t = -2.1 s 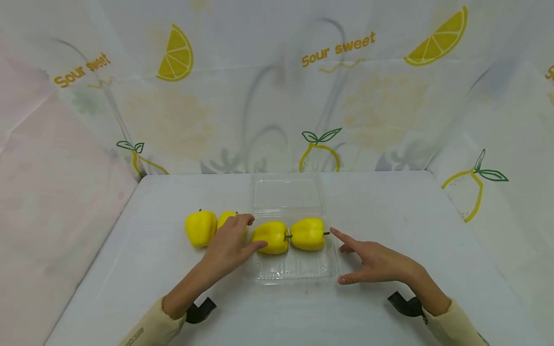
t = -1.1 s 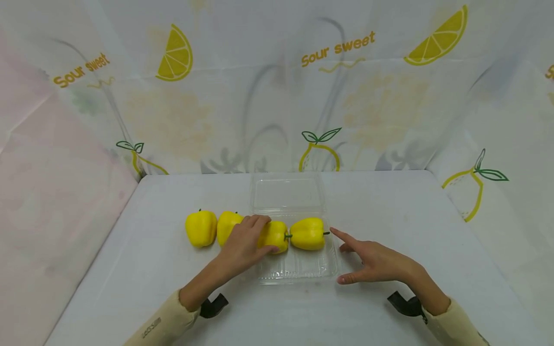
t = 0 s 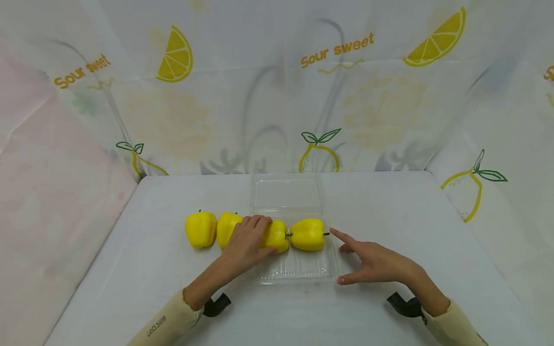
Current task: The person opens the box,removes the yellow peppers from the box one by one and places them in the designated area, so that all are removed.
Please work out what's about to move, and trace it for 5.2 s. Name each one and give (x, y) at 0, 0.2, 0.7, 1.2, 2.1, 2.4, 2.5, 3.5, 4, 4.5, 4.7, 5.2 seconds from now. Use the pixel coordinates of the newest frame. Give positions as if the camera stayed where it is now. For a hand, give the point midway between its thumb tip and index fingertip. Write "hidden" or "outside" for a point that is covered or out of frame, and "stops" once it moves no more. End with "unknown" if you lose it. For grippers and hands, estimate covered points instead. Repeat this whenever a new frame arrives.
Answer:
yellow bell pepper: (271, 236) (273, 235) (274, 234) (271, 234) (260, 236) (256, 237) (253, 237) (227, 243) (220, 251) (218, 260) (218, 265) (219, 270)
left hand: (270, 238) (271, 237) (270, 236) (269, 236) (253, 235) (246, 234) (244, 234) (216, 239) (208, 247) (209, 256) (210, 261) (213, 266)

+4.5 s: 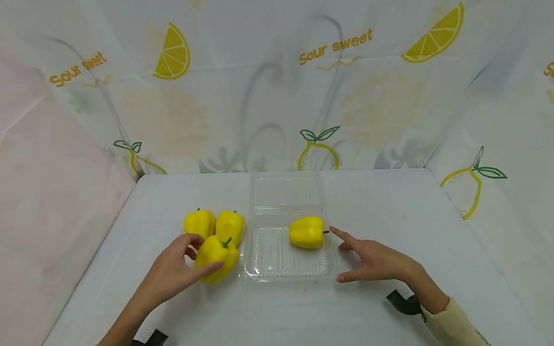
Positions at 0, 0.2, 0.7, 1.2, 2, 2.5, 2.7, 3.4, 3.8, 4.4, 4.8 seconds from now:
yellow bell pepper: (216, 259) (216, 263) (217, 269) (223, 266) stops
left hand: (208, 254) (208, 259) (211, 264) (217, 259) (218, 255) (224, 244) (233, 240) (260, 232) (275, 234) (291, 235) (300, 235)

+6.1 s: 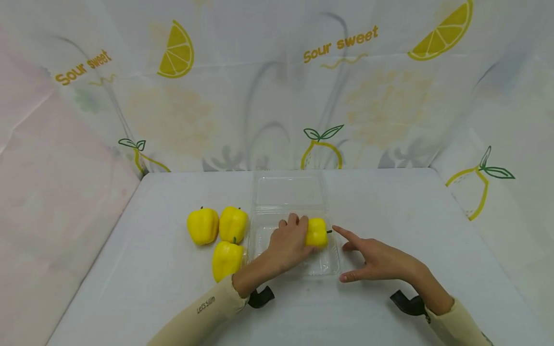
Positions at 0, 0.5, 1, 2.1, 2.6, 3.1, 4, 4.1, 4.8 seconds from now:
yellow bell pepper: (311, 234) (311, 235) (307, 236) (292, 234) (275, 233) (252, 230) (221, 230) (217, 232) (200, 245)
left hand: (308, 238) (308, 240) (303, 242) (287, 238) (269, 237) (246, 234) (213, 234) (209, 235) (190, 248)

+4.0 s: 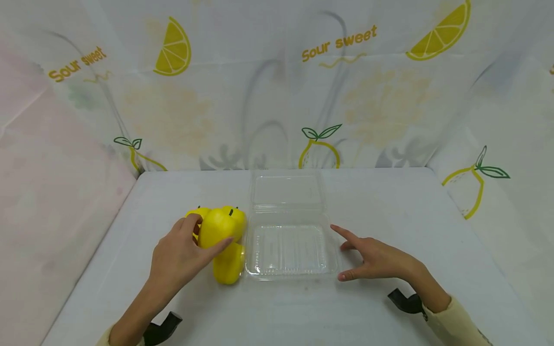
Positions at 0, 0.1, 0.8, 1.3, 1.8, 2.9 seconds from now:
yellow bell pepper: (219, 230) (215, 231) (197, 245) (192, 254) (191, 260) hidden
left hand: (211, 234) (207, 235) (188, 249) (182, 261) (180, 267) unknown

